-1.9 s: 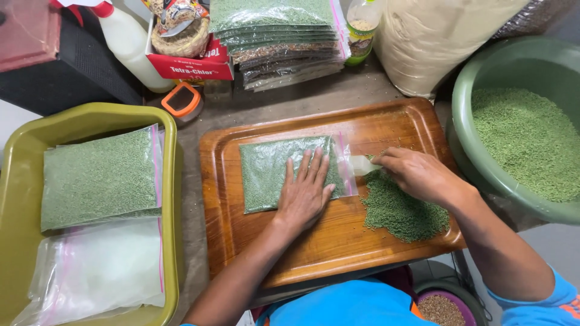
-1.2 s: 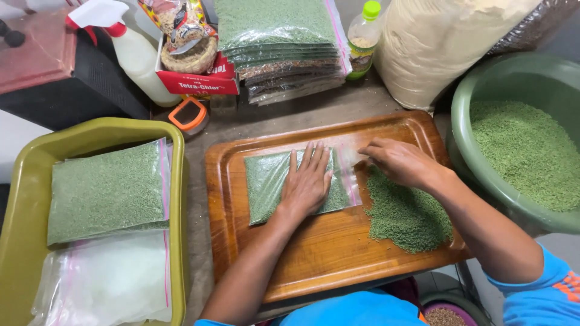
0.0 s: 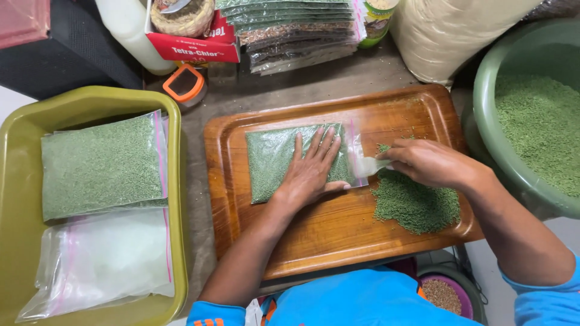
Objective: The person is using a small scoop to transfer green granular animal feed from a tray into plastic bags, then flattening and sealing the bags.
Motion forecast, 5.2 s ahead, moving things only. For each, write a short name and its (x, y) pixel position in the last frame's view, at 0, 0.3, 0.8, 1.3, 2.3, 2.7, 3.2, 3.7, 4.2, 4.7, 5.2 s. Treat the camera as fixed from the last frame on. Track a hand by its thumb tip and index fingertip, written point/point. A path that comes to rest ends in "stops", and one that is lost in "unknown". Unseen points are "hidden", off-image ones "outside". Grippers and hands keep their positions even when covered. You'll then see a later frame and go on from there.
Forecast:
small translucent plastic scoop: (368, 166) (376, 163) (368, 164) (383, 152) (370, 109) (321, 117) (403, 138) (415, 142) (416, 113) (433, 163) (409, 146)
left hand: (350, 187)/(339, 136) (350, 187)/(339, 137) (351, 187)/(339, 140) (350, 187)/(339, 136) (304, 158)/(288, 130) (294, 165)/(278, 139) (319, 168)/(307, 142) (344, 157)/(333, 130) (342, 163)/(330, 137) stops
right hand: (392, 167)/(380, 160) (401, 163)/(387, 155) (390, 165)/(379, 159) (407, 152)/(395, 142) (393, 115)/(385, 105) (347, 126)/(343, 121) (425, 149)/(427, 151) (428, 163)/(428, 168) (419, 131)/(425, 138) (444, 182)/(443, 184) (418, 166)/(420, 173)

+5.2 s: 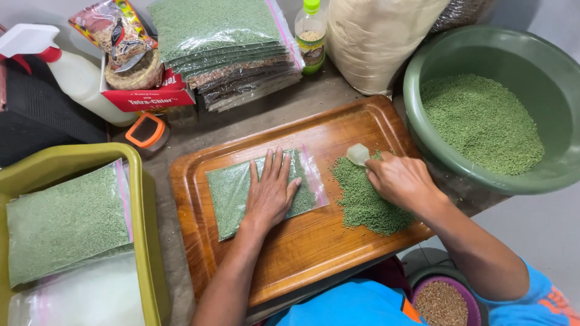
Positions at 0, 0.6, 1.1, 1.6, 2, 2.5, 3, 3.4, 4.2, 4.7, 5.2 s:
small translucent plastic scoop: (359, 155) (364, 158) (357, 173) (343, 159) (354, 179) (348, 148) (366, 139) (365, 150) (357, 153) (323, 161) (314, 155)
right hand: (369, 171)/(375, 177) (379, 178)/(378, 175) (377, 188)/(373, 185) (360, 174)/(360, 169) (373, 193)/(374, 194) (362, 164)/(358, 159) (376, 152)/(381, 160) (378, 165)/(377, 163) (371, 168)/(381, 167) (345, 162)/(343, 160) (331, 159)/(330, 156)

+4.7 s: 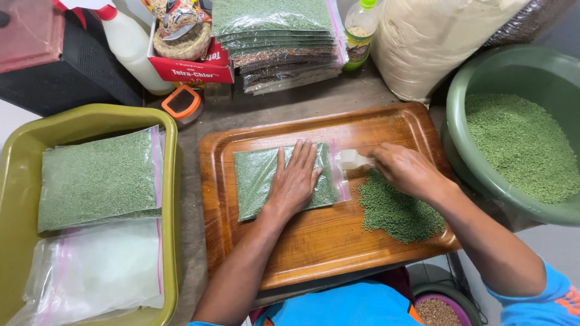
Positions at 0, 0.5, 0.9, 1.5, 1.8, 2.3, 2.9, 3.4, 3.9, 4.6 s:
small translucent plastic scoop: (353, 159) (344, 152) (345, 155) (349, 160) (349, 162) (351, 166) (351, 162) (354, 182) (354, 177) (362, 168)
right hand: (375, 164)/(372, 162) (361, 158)/(360, 155) (366, 154)/(359, 153) (370, 162)/(366, 159) (370, 162)/(361, 157) (374, 168)/(367, 164) (372, 167)/(367, 161) (377, 181)/(369, 178) (378, 178)/(373, 178) (389, 169)/(381, 164)

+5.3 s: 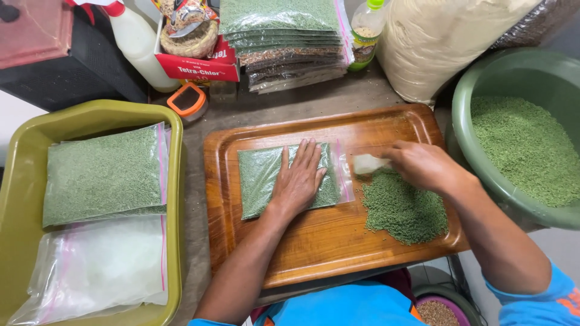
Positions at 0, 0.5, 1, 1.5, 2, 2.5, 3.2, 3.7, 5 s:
small translucent plastic scoop: (368, 164) (384, 163) (385, 170) (384, 170) (381, 170) (380, 170) (375, 170) (376, 168) (363, 179)
left hand: (326, 170)/(319, 148) (325, 170)/(319, 145) (330, 171)/(321, 144) (293, 175)/(280, 148) (314, 176)/(303, 149) (337, 195)/(325, 157) (329, 186)/(316, 151) (297, 166)/(275, 141) (325, 181)/(321, 158)
right hand: (393, 163)/(386, 162) (409, 167)/(407, 166) (412, 177)/(405, 168) (410, 178)/(405, 166) (407, 178)/(401, 168) (406, 179)/(401, 169) (401, 177)/(397, 170) (402, 176)/(401, 172) (392, 180)/(384, 176)

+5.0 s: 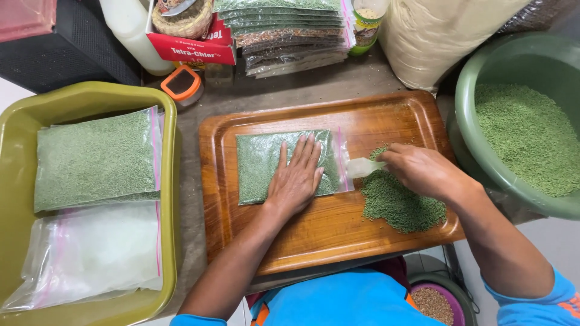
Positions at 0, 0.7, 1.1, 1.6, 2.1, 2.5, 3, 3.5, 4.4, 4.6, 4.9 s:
small translucent plastic scoop: (362, 168) (369, 160) (370, 158) (367, 155) (355, 148) (348, 139) stops
left hand: (323, 169)/(319, 145) (323, 169)/(319, 145) (323, 168)/(319, 145) (332, 157)/(326, 134) (328, 155)/(325, 133) stops
right hand: (391, 168)/(383, 164) (398, 161)/(389, 158) (398, 162)/(393, 159) (393, 163)/(387, 153) (378, 154)/(369, 139) (369, 146)/(360, 136) (362, 143)/(363, 138) (366, 144)/(366, 139) stops

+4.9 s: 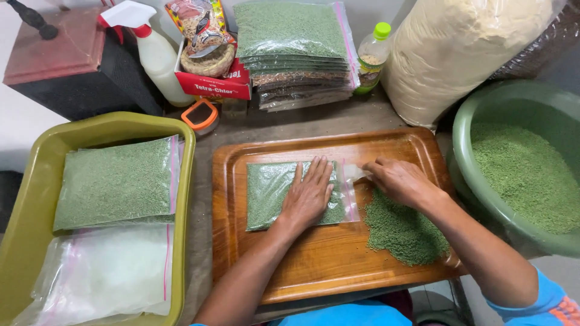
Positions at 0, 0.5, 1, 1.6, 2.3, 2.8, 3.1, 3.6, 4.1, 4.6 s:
small translucent plastic scoop: (353, 172) (353, 172) (353, 173) (356, 177) (372, 188) (362, 184) (366, 190) (388, 204) (366, 196) (361, 180)
left hand: (333, 186)/(330, 165) (333, 187)/(331, 165) (333, 186)/(330, 166) (338, 193)/(329, 168) (334, 192)/(328, 169) (333, 191)/(327, 168) (334, 190)/(328, 169) (334, 191)/(328, 169) (349, 220)/(334, 173) (350, 221)/(333, 172)
right hand: (371, 178)/(371, 176) (371, 181)/(372, 177) (371, 180)/(368, 175) (375, 182)/(369, 177) (397, 193)/(395, 191) (389, 189)/(383, 188) (394, 193)/(391, 195) (420, 205)/(415, 209) (394, 200)/(390, 203) (378, 189)/(378, 186)

